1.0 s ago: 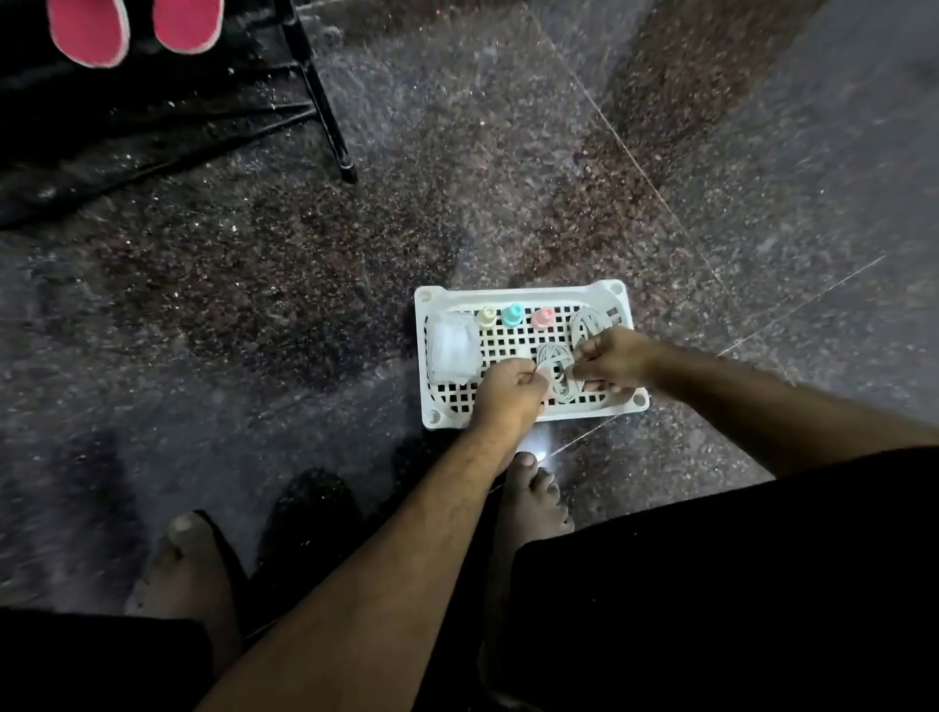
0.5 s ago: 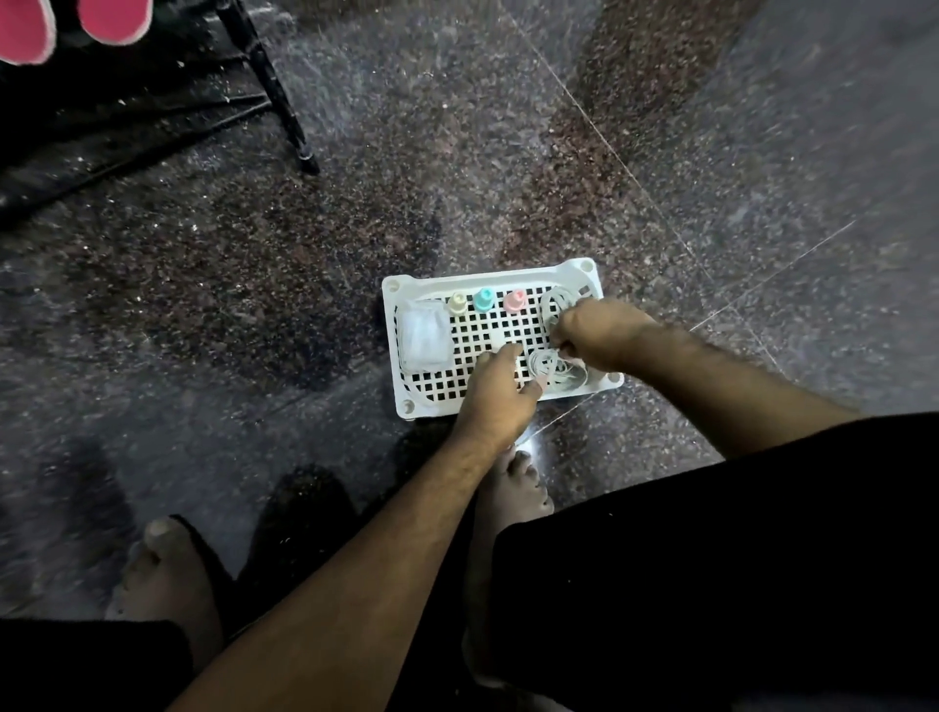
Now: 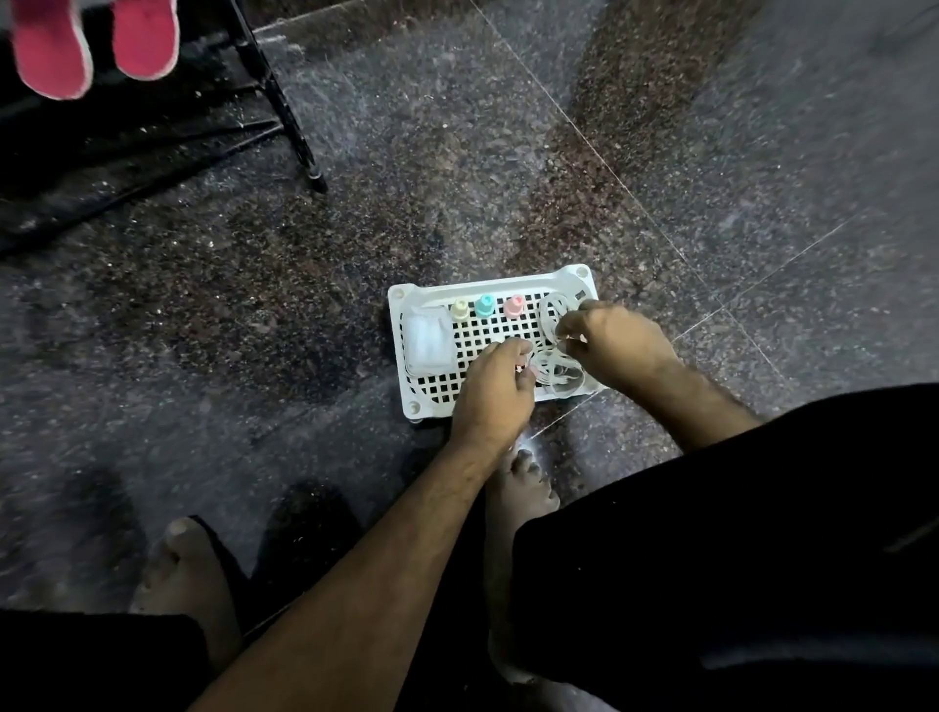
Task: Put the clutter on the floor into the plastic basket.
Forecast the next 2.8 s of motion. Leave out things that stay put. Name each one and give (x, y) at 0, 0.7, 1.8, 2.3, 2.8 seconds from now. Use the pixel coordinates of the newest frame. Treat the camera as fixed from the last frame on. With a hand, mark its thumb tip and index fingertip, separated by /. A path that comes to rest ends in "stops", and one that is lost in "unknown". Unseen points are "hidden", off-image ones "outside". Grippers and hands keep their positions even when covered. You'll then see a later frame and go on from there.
white plastic basket: (499, 344) (499, 331) (443, 190) (400, 102) (381, 72)
coiled white cable: (556, 370) (390, 79) stops
left hand: (526, 371)/(530, 345) (470, 407)/(469, 403) (430, 291)/(410, 242) (417, 192)/(386, 150) (399, 152)/(370, 111)
right hand: (557, 343)/(558, 333) (539, 406)/(524, 385) (463, 293)/(464, 234) (433, 194)/(434, 137) (409, 160)/(415, 102)

